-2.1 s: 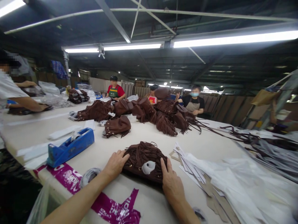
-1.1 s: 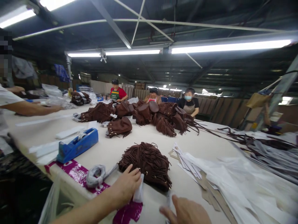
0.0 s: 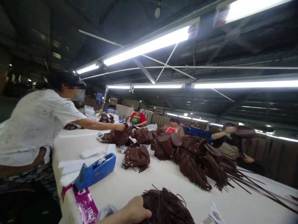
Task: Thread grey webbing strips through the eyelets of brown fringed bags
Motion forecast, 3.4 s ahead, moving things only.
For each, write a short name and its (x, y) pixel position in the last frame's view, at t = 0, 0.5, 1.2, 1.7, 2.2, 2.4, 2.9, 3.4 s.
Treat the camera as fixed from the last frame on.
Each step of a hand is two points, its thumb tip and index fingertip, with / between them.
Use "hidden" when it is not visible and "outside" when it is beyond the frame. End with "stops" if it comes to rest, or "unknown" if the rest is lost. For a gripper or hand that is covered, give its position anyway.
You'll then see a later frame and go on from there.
brown fringed bag: (165, 208) (140, 126) (126, 139) stops
brown drawstring bag with eyelets: (137, 157) (137, 157) (136, 157) (139, 158) (146, 160) (165, 186) (181, 207) (182, 208)
long grey webbing strip: hidden hidden hidden hidden hidden (168, 211) outside outside
left hand: (151, 218)/(151, 214) (126, 115)/(126, 116) (123, 179)/(127, 176) (120, 178)/(124, 169) (120, 176)/(123, 168) (125, 176)/(129, 169) (170, 206)/(175, 212) (170, 210)/(175, 216)

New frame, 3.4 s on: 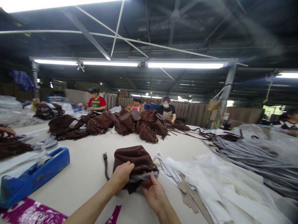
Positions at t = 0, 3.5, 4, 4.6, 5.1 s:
brown drawstring bag with eyelets: (134, 164) (122, 173) (122, 173) (123, 172) (124, 174)
long grey webbing strip: (144, 177) outside outside (165, 216) (158, 212)
left hand: (127, 170)/(131, 172) (159, 209)/(166, 218) (152, 206)/(156, 207) (149, 204)/(150, 207) (149, 211)/(149, 213)

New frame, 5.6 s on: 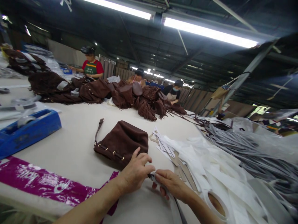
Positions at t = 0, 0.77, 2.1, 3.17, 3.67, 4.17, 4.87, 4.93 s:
brown drawstring bag with eyelets: (122, 145) (123, 144) (125, 135) (119, 148) stops
long grey webbing strip: (155, 178) (156, 183) hidden hidden hidden hidden (169, 207) (168, 205)
left hand: (146, 173)/(153, 174) (147, 181)/(150, 187) unknown

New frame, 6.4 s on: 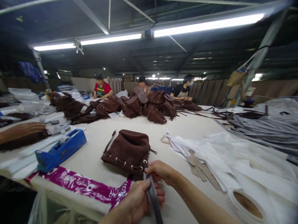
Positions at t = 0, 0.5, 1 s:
left hand: (149, 178)/(156, 187) (146, 174)/(154, 181) (149, 170)/(154, 172)
right hand: (145, 172)/(149, 171) (143, 165)/(147, 166) (146, 162)/(148, 165)

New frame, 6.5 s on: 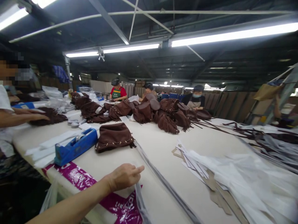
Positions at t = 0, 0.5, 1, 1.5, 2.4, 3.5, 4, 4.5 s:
long grey webbing strip: (156, 174) (141, 177) (142, 175) (143, 175) (145, 179) (143, 183) (146, 180) (145, 178)
left hand: (139, 175)/(139, 182) (141, 176)/(144, 177) (141, 174)/(146, 176) (143, 189)/(142, 191) (142, 177)/(142, 187) (141, 176)/(141, 182) (139, 175)/(142, 177) (138, 175)/(142, 176)

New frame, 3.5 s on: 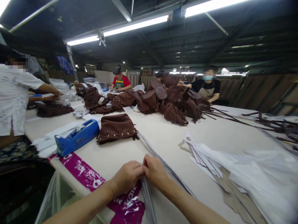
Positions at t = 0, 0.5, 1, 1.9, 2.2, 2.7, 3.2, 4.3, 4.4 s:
long grey webbing strip: (144, 179) (148, 176) (146, 174) (145, 175) (143, 173) (144, 174) (142, 172) (142, 164) (142, 163)
left hand: (142, 172)/(141, 178) (140, 170)/(143, 172) (139, 170)/(143, 172) (140, 174)/(140, 180) (138, 175)/(141, 179) (140, 174)/(141, 178) (140, 172)/(138, 177) (140, 173)/(140, 175) (139, 172)/(139, 174)
right hand: (146, 166)/(144, 166) (148, 168)/(143, 166) (146, 167)/(143, 167) (151, 177)/(145, 173) (146, 176)/(143, 173) (146, 178)/(144, 173) (145, 176)/(144, 174) (150, 173)/(146, 172) (149, 171)/(147, 172)

